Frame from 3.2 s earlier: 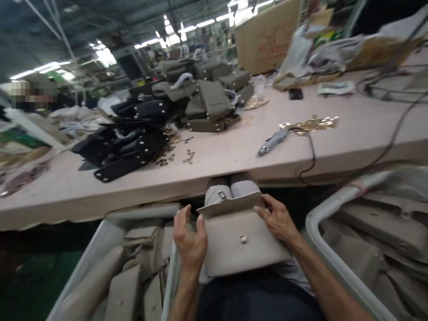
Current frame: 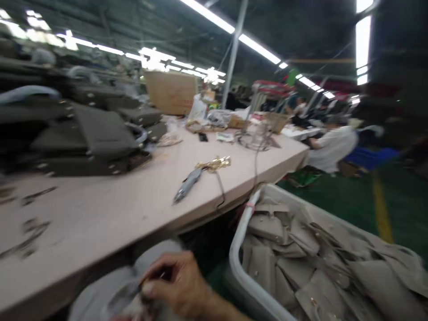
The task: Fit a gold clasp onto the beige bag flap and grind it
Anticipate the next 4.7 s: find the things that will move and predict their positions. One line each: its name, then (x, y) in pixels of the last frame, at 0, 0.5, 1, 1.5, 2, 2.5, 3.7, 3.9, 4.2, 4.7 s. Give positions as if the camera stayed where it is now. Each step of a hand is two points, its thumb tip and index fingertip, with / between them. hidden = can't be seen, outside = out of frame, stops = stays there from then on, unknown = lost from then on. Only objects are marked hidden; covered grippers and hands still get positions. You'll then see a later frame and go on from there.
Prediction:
beige handbag: (150, 314) outside outside outside outside outside outside outside outside outside
gold clasp: (142, 290) (140, 313) outside outside outside (135, 307) (143, 310) (140, 305) (146, 294) (144, 310)
left hand: (160, 269)/(153, 273) outside outside outside/(136, 319) (136, 316)/(139, 307) (139, 310)/(145, 288) (150, 303)/(152, 294) (148, 302)/(151, 293) (150, 292)/(151, 290) (148, 306)/(154, 300)
right hand: (149, 286)/(151, 278) (141, 307)/(145, 295) outside/(139, 320) outside/(138, 319) outside (135, 300)/(140, 306) (140, 295)/(150, 296) (139, 292)/(150, 294) (138, 285)/(148, 289) (136, 295)/(151, 298)

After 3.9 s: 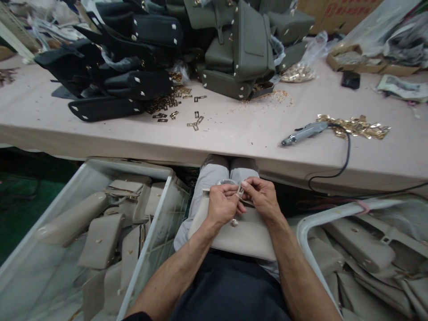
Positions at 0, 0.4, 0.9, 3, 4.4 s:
beige handbag: (235, 226) (244, 220) (241, 216) (244, 216) (239, 227)
left hand: (246, 193)/(245, 190) (251, 189)/(245, 189) (251, 195)/(246, 195) (253, 183)/(246, 187) (248, 192)/(253, 190)
right hand: (244, 184)/(245, 190) (245, 180)/(244, 187) (241, 184)/(244, 193) (222, 131)/(218, 118) (250, 185)/(246, 183)

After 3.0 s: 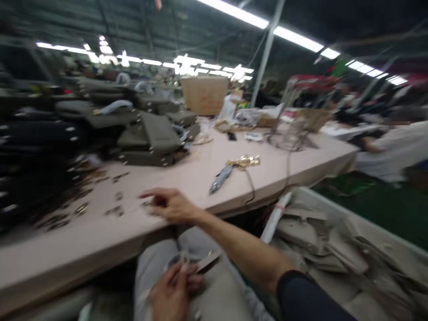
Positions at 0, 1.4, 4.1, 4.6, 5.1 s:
beige handbag: (199, 301) outside hidden hidden (216, 318)
slotted metal backing plate: hidden (191, 263) (199, 266) (198, 265) (196, 264)
left hand: (193, 252)/(193, 257) (194, 265)/(199, 257) unknown
right hand: (142, 217)/(134, 206) (191, 256)/(190, 254) (193, 266)/(191, 260) unknown

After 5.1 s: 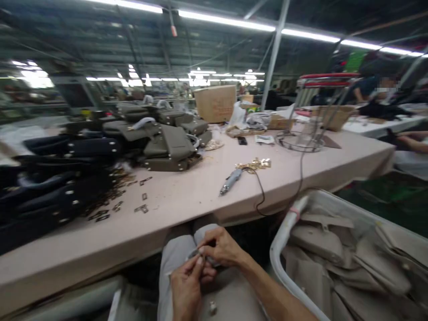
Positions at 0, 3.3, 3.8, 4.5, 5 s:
beige handbag: (217, 303) hidden hidden (195, 274) (192, 286)
slotted metal backing plate: (201, 256) hidden hidden (190, 247) (189, 253)
grey corded rotary tool: (231, 181) (229, 163) (229, 164) (230, 167) (230, 173)
right hand: (196, 253)/(195, 254) (227, 158)/(230, 160) (227, 158)/(230, 159) (228, 160)/(231, 162) (227, 166)/(230, 166)

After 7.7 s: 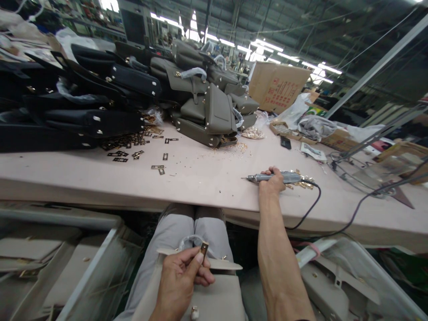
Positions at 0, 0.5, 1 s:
beige handbag: (198, 302) (197, 305) outside

